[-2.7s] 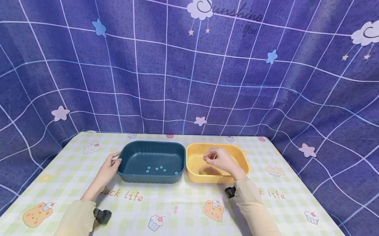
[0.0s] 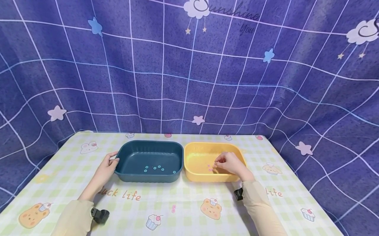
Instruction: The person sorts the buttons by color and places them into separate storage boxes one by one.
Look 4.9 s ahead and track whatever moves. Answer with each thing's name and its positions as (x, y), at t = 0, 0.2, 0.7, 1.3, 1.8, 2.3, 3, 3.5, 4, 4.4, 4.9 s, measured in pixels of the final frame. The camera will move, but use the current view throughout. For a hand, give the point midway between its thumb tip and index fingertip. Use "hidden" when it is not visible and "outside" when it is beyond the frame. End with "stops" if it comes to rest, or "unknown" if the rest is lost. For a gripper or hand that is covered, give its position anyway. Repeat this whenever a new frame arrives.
right hand: (211, 163) (211, 163) (208, 162) (199, 164) (195, 165) (189, 169) (180, 177) (175, 184) (169, 192) (168, 195) (167, 199)

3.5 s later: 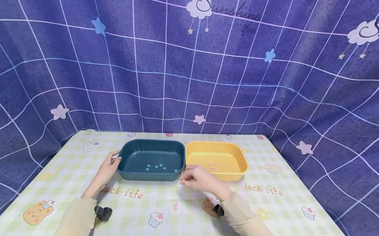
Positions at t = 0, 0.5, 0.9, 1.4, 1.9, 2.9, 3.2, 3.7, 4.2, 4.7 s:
right hand: (177, 182) (171, 190) (170, 194) (169, 197) (171, 199) (173, 204) stops

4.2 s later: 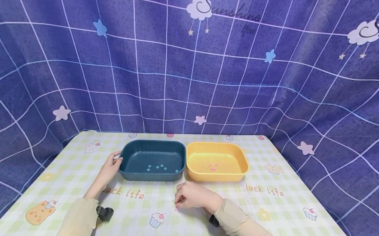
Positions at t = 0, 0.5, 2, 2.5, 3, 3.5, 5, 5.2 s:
small pink button: (176, 206) (176, 206) (175, 206) (174, 205) (178, 192) (182, 178) (197, 162) (199, 161)
right hand: (172, 205) (172, 203) (171, 208) (172, 205) (175, 193) (179, 179) (193, 163) (194, 162)

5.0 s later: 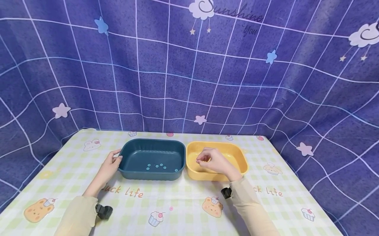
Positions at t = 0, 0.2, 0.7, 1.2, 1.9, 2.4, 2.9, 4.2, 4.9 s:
small pink button: (197, 161) (199, 161) (202, 161) (205, 161) (207, 161) (208, 162) hidden hidden (202, 167)
right hand: (193, 162) (194, 162) (198, 161) (200, 162) (203, 160) (204, 161) (200, 161) (179, 172) (167, 186)

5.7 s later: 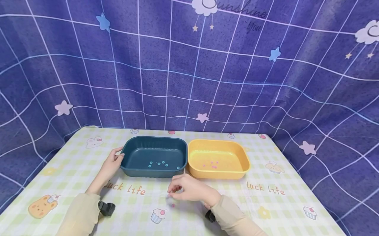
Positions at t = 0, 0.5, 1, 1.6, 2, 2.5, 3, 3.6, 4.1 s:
small pink button: (173, 205) (173, 205) (173, 205) (173, 205) (173, 205) (172, 204) (171, 204) (170, 201) (173, 192)
right hand: (165, 194) (166, 198) (169, 203) (170, 204) (170, 205) (169, 205) (169, 205) (168, 202) (170, 192)

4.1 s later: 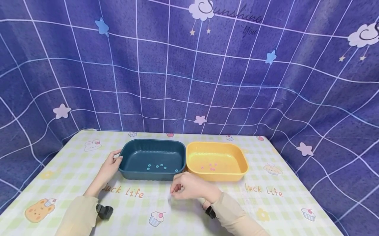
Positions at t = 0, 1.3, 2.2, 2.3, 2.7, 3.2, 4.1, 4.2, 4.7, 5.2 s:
small pink button: (171, 194) (188, 168) (199, 163) (201, 162) (204, 162) (209, 164) (216, 164) stops
right hand: (168, 195) (185, 169) (195, 163) (196, 163) (200, 163) (205, 164) (212, 164) (213, 164) stops

